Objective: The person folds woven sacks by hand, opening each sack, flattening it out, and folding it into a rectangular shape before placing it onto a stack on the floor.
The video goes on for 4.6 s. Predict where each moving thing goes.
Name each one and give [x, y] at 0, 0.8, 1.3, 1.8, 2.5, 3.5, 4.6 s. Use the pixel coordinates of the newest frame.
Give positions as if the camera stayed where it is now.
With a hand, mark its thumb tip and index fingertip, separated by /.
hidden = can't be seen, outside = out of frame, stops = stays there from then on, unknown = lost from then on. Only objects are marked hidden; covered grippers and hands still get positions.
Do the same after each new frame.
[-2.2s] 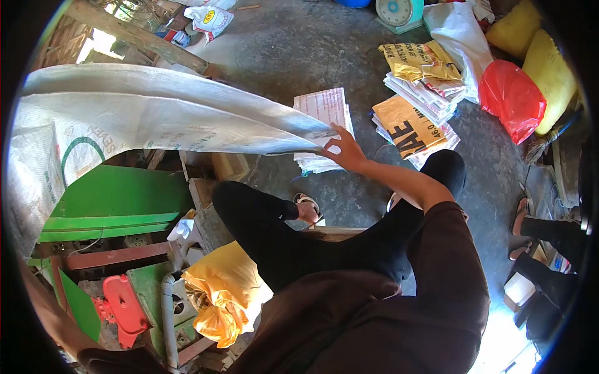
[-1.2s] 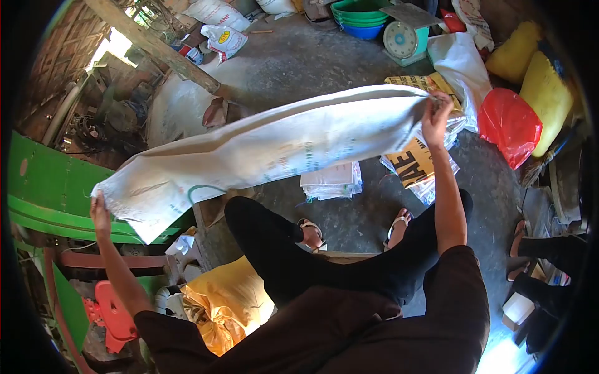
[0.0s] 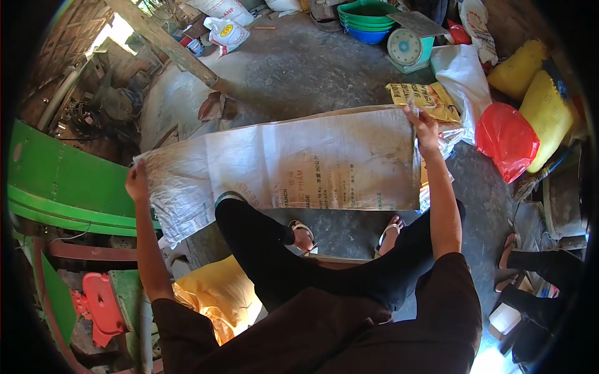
white woven tapioca sack: [281, 166] [353, 187] [359, 190] [360, 190] [364, 190] [360, 191] [366, 191]
left hand: [142, 161]/[141, 169] [357, 138]/[349, 137] [354, 146]/[349, 142] [351, 145]/[348, 143] [355, 148]/[348, 149] [351, 143]/[349, 142] [347, 146]/[341, 145]
right hand: [407, 110]/[408, 109] [364, 140]/[363, 135] [363, 143]/[364, 133] [355, 145]/[359, 135] [362, 141]/[364, 139] [356, 145]/[360, 137] [362, 145]/[365, 144]

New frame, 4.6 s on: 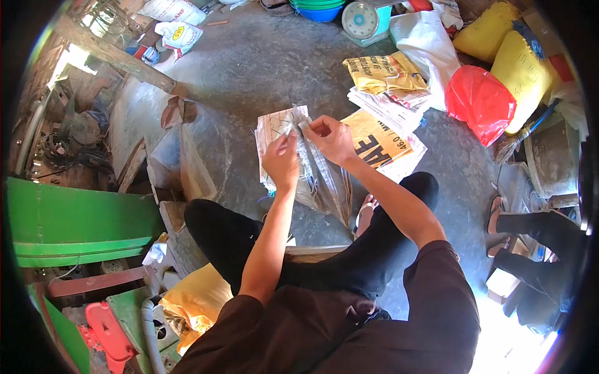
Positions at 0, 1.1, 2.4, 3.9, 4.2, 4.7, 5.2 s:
white woven tapioca sack: [321, 180] [322, 179] [335, 164] [326, 143] [357, 159] [365, 154] [366, 154]
left hand: [292, 134]/[288, 134] [305, 158]/[305, 130] [266, 208]/[258, 202] [244, 145]/[244, 140] [284, 159]/[284, 156] [313, 199]/[311, 191] [328, 205]/[322, 196]
right hand: [308, 131]/[312, 129] [307, 133]/[311, 123] [436, 93]/[438, 91] [458, 90]/[463, 83] [478, 161]/[475, 157] [405, 214]/[441, 197] [431, 204]/[437, 199]

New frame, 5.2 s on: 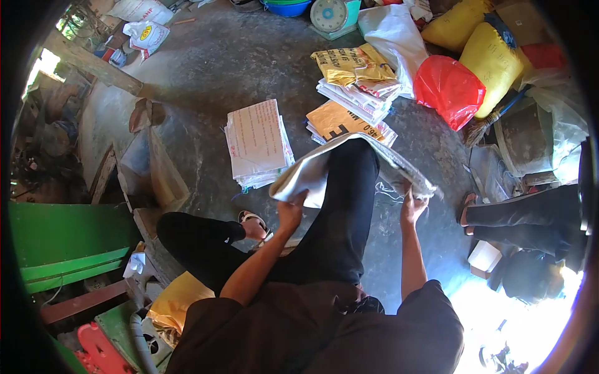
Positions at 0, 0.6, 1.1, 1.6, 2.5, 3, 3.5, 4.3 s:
white woven tapioca sack: [342, 141] [348, 127] [318, 166] [329, 125] [269, 109] [286, 138] [256, 143] [241, 127]
left hand: [308, 194]/[300, 186] [285, 141]/[281, 137] [315, 206]/[313, 202] [283, 146]/[282, 139] [316, 144]/[310, 108] [257, 172]/[258, 163] [241, 171]/[238, 162] [234, 158]/[213, 151]
right hand: [409, 185]/[415, 180] [426, 144]/[444, 141] [385, 227]/[390, 224] [395, 124]/[404, 126] [326, 92]/[308, 91] [321, 84]/[322, 85] [287, 137]/[300, 112] [274, 119]/[283, 107]

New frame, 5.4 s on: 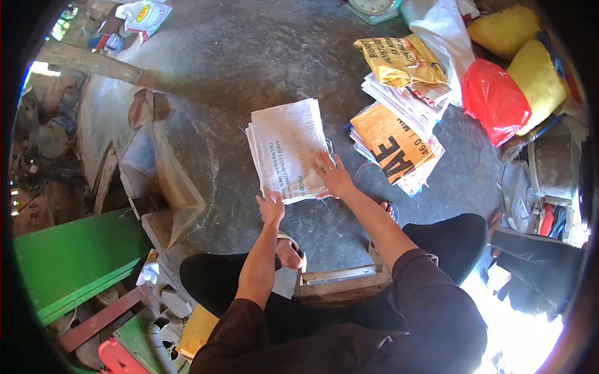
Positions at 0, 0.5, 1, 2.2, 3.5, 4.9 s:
white woven tapioca sack: [289, 150] [302, 171] stops
orange woven urea sack: [390, 142] [391, 140] [370, 119] [274, 198] [352, 217] [331, 201]
left hand: [279, 192]/[262, 188] [270, 190]/[263, 187] [334, 242]/[325, 214] [203, 262]/[241, 234] [331, 257]/[321, 226] [205, 225]/[203, 213]
right hand: [319, 198]/[314, 162] [395, 160]/[395, 164] [360, 195]/[377, 148] [335, 214]/[366, 171] [343, 246]/[331, 238] [472, 157]/[470, 146]

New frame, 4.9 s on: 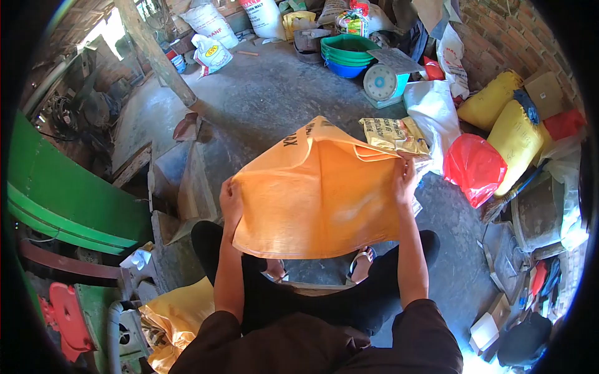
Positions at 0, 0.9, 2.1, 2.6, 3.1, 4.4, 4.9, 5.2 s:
orange woven urea sack: [316, 192] [324, 197] [309, 183] [339, 195] [337, 195] [347, 191] [350, 190] [352, 191]
left hand: [237, 182]/[237, 177] [334, 229]/[336, 216] [270, 189]/[271, 185] [318, 227]/[322, 216] [310, 225]/[319, 206] [297, 199]/[294, 196] [310, 207]/[311, 198] [308, 207]/[308, 198]
right hand: [400, 159]/[399, 154] [343, 184]/[341, 185] [382, 167]/[381, 162] [323, 201]/[320, 203] [340, 185]/[333, 186] [316, 202]/[315, 195] stops

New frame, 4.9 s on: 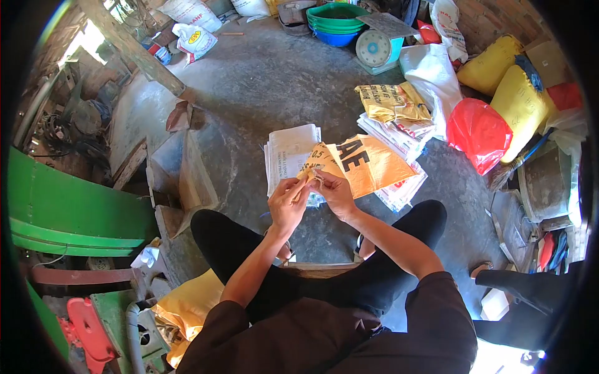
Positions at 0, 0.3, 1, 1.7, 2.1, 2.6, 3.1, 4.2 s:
orange woven urea sack: [348, 165] [350, 165] [353, 165] [240, 80] [158, 92] [187, 90] [144, 132] [220, 183]
left hand: [306, 187]/[306, 177] [304, 186]/[303, 177] [295, 161]/[292, 154] unknown
right hand: [313, 183]/[311, 170] [311, 185]/[309, 170] [316, 174]/[313, 166] [408, 150]/[389, 160] [355, 165]/[363, 164] [375, 152]/[374, 149] [355, 141]/[349, 140] [365, 126]/[363, 130]

